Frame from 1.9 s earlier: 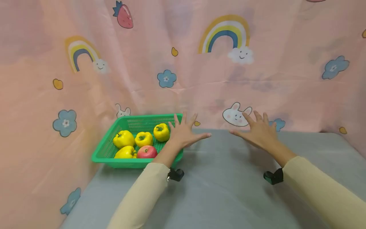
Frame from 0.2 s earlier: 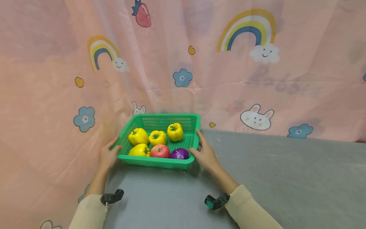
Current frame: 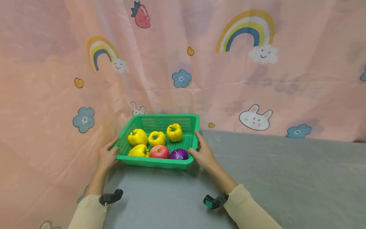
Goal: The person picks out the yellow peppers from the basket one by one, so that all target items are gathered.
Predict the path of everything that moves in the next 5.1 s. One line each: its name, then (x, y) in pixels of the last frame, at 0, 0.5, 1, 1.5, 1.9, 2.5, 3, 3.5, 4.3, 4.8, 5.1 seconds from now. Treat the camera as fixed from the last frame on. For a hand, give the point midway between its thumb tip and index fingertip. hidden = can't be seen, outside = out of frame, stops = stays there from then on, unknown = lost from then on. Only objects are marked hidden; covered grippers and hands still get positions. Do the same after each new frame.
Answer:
green plastic basket: (158, 141) (157, 141) (167, 140) (187, 139) (188, 138) (218, 137) (227, 139) (230, 141) stops
yellow bell pepper: (174, 133) (175, 133) (184, 132) (202, 131) (201, 131) (228, 128) (236, 130) stops
yellow bell pepper: (138, 152) (139, 152) (147, 151) (165, 149) (165, 149) (191, 146) (201, 148) (204, 152) stops
left hand: (124, 141) (124, 142) (133, 140) (151, 138) (151, 139) (175, 135) (186, 131) (190, 137) stops
right hand: (197, 138) (198, 139) (211, 139) (234, 139) (234, 139) (267, 138) (279, 137) stops

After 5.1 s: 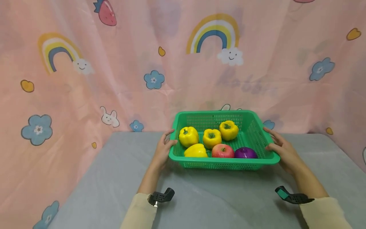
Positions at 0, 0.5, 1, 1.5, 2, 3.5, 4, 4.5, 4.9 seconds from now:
yellow bell pepper: (229, 130) (229, 130) (229, 130) (229, 130) (229, 130) (229, 130) (230, 128) (241, 119) (258, 116)
right hand: (269, 135) (270, 130) (245, 122) (234, 119) (230, 118) (229, 127) (231, 126) (242, 116) (260, 112)

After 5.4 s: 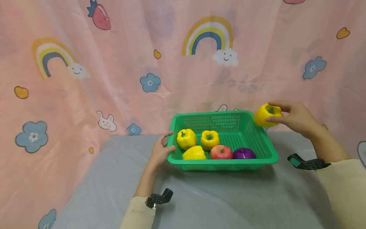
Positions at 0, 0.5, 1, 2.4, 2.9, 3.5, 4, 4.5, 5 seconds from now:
yellow bell pepper: (268, 116) (279, 123) (286, 130) (278, 134) (277, 132) (280, 131) stops
right hand: (270, 110) (281, 117) (286, 125) (281, 130) (279, 127) (278, 127) (280, 129) (281, 127) (286, 117)

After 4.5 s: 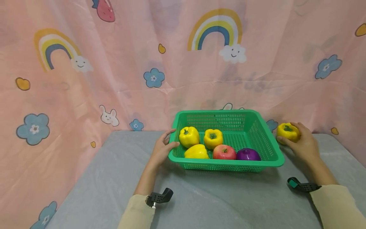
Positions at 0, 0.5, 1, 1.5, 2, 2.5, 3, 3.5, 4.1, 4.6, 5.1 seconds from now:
right hand: (289, 129) (294, 118) (289, 113) (278, 114) (266, 112) (245, 116) (233, 121) (219, 128) (209, 137) (204, 143) (202, 148)

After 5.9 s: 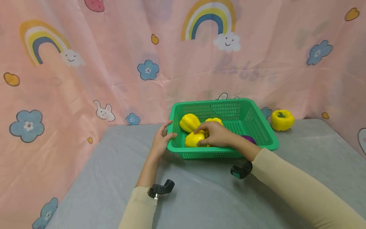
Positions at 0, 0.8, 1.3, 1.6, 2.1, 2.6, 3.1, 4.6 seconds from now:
yellow bell pepper: (197, 139) (208, 128) (230, 128) (226, 132) (217, 133) (217, 133) (220, 127) (237, 119)
right hand: (201, 139) (213, 122) (231, 123) (229, 126) (223, 127) (222, 130) (228, 125) (241, 114)

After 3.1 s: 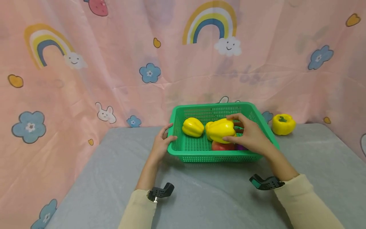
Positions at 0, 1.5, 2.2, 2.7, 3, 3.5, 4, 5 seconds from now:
yellow bell pepper: (221, 130) (238, 122) (242, 122) (254, 122) (267, 122) (281, 118) (301, 112) (309, 117)
right hand: (229, 128) (242, 117) (247, 115) (259, 115) (273, 116) (289, 111) (308, 105) (315, 109)

